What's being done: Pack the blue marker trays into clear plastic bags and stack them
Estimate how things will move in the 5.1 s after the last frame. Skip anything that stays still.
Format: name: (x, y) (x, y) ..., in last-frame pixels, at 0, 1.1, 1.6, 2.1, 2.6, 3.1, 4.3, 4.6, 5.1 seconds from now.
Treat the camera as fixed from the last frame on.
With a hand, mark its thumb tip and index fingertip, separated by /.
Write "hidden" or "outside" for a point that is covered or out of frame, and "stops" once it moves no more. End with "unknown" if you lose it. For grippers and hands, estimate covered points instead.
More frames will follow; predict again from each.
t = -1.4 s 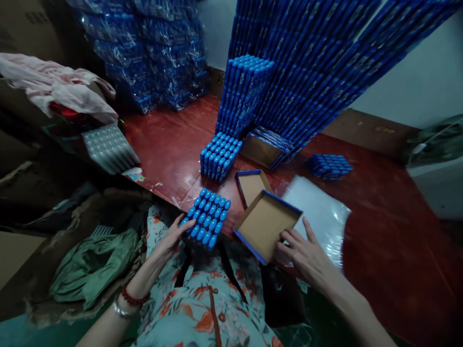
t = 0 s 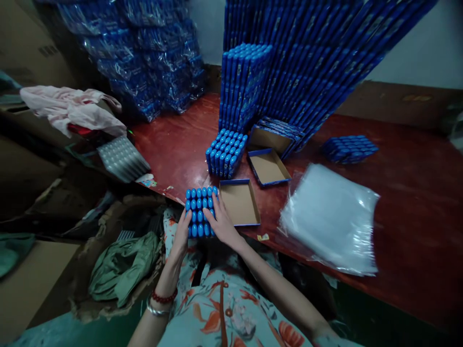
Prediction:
blue marker tray: (201, 211) (242, 202) (238, 198) (248, 205) stops
clear plastic bag: hidden hidden hidden hidden (329, 216) (326, 214) (334, 214) (306, 228) (268, 235)
left hand: (191, 209)/(192, 201) (236, 207)/(226, 198) (238, 202)/(232, 187) (202, 198)/(201, 202) unknown
right hand: (206, 208)/(213, 192) (251, 199)/(251, 183) (236, 199)/(239, 183) (281, 209)/(277, 200) (308, 219)/(303, 214) (311, 220)/(308, 226) (333, 252)/(318, 240) (306, 224)/(311, 228) (311, 214)/(308, 222)

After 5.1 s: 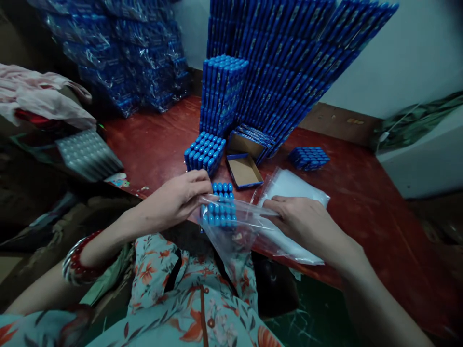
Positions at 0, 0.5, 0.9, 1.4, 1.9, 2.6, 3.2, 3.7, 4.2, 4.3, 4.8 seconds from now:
blue marker tray: (220, 205) (220, 205) (220, 205) (220, 205) (220, 205) (220, 205) (220, 205) (220, 205) (233, 207) (240, 191) (235, 175)
shallow blue cardboard box: (218, 219) (218, 219) (218, 219) hidden hidden hidden hidden hidden hidden (232, 221) (234, 189)
clear plastic bag: (235, 231) (218, 166) (222, 135) (222, 169) (224, 177) (226, 186) (227, 181) (226, 206) (231, 211) (236, 203) (237, 171)
left hand: (211, 196)/(207, 207) (176, 142)/(175, 144) (188, 172)/(191, 179) (204, 195)/(206, 202) (208, 196)/(207, 202) (207, 202)/(209, 207) (206, 202)/(209, 205) unknown
right hand: (273, 212)/(271, 219) (251, 135)/(250, 136) (245, 164)/(246, 158) (238, 194)/(232, 197) (238, 197)/(234, 201) (244, 207)/(242, 201) (246, 202)/(243, 206) (251, 246)/(242, 241) (251, 244)/(252, 252) (266, 220)/(264, 226) (271, 147)/(268, 154)

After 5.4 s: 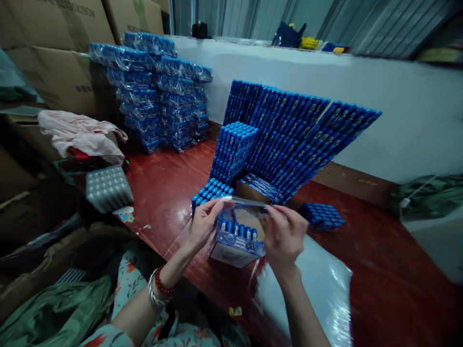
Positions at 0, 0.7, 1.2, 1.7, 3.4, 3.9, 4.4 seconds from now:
blue marker tray: (237, 237) (237, 238) (238, 239) (233, 235) hidden (174, 227) (166, 238)
shallow blue cardboard box: (235, 251) (234, 251) (234, 250) (235, 247) hidden hidden (167, 252)
clear plastic bag: (239, 231) (240, 232) (245, 234) (239, 238) hidden (174, 226) (166, 239)
left hand: (225, 200)/(231, 201) (218, 202)/(227, 208) (219, 217)/(227, 226) (220, 269)/(230, 270) unknown

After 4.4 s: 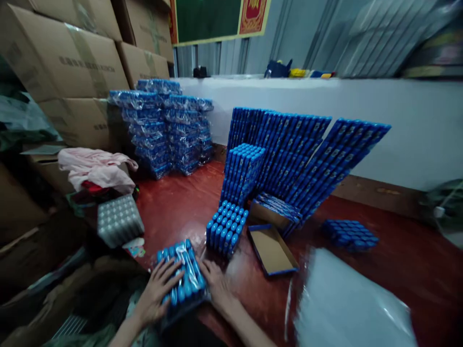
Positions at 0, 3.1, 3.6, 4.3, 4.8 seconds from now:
blue marker tray: (181, 276) (183, 244) stops
blue marker tray: (227, 223) (255, 314) (252, 297) (258, 299) (258, 299)
shallow blue cardboard box: (184, 296) (185, 257) stops
shallow blue cardboard box: (272, 249) (262, 342) (257, 322) (265, 326) (265, 326)
clear plastic bag: (182, 279) (183, 247) stops
left hand: (172, 298)/(182, 272) (237, 280)/(243, 275) (228, 270)/(227, 260) (251, 282)/(242, 259) (250, 282)/(242, 260)

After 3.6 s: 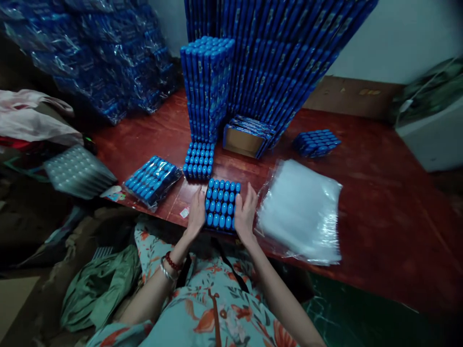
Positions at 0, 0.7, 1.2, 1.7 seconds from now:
left hand: (201, 191)/(202, 185) (222, 194)/(216, 180) (222, 195)/(216, 181) (246, 223)/(259, 214)
right hand: (238, 196)/(246, 183) (268, 208)/(267, 199) (276, 228)/(276, 233) (295, 277)/(297, 284)

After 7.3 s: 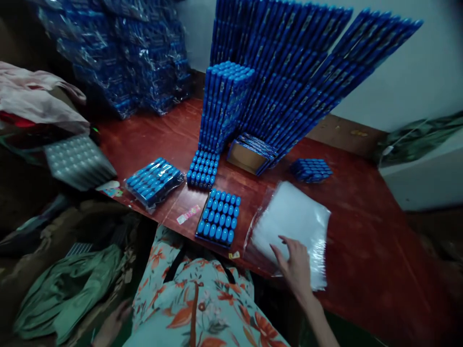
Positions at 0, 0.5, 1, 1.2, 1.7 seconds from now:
clear plastic bag: (291, 231) (296, 233) (299, 232) (294, 229) (263, 209)
right hand: (273, 251)/(277, 241) (280, 243)/(278, 246) (286, 238)/(284, 241) (289, 227)/(286, 231) (256, 211)/(252, 208)

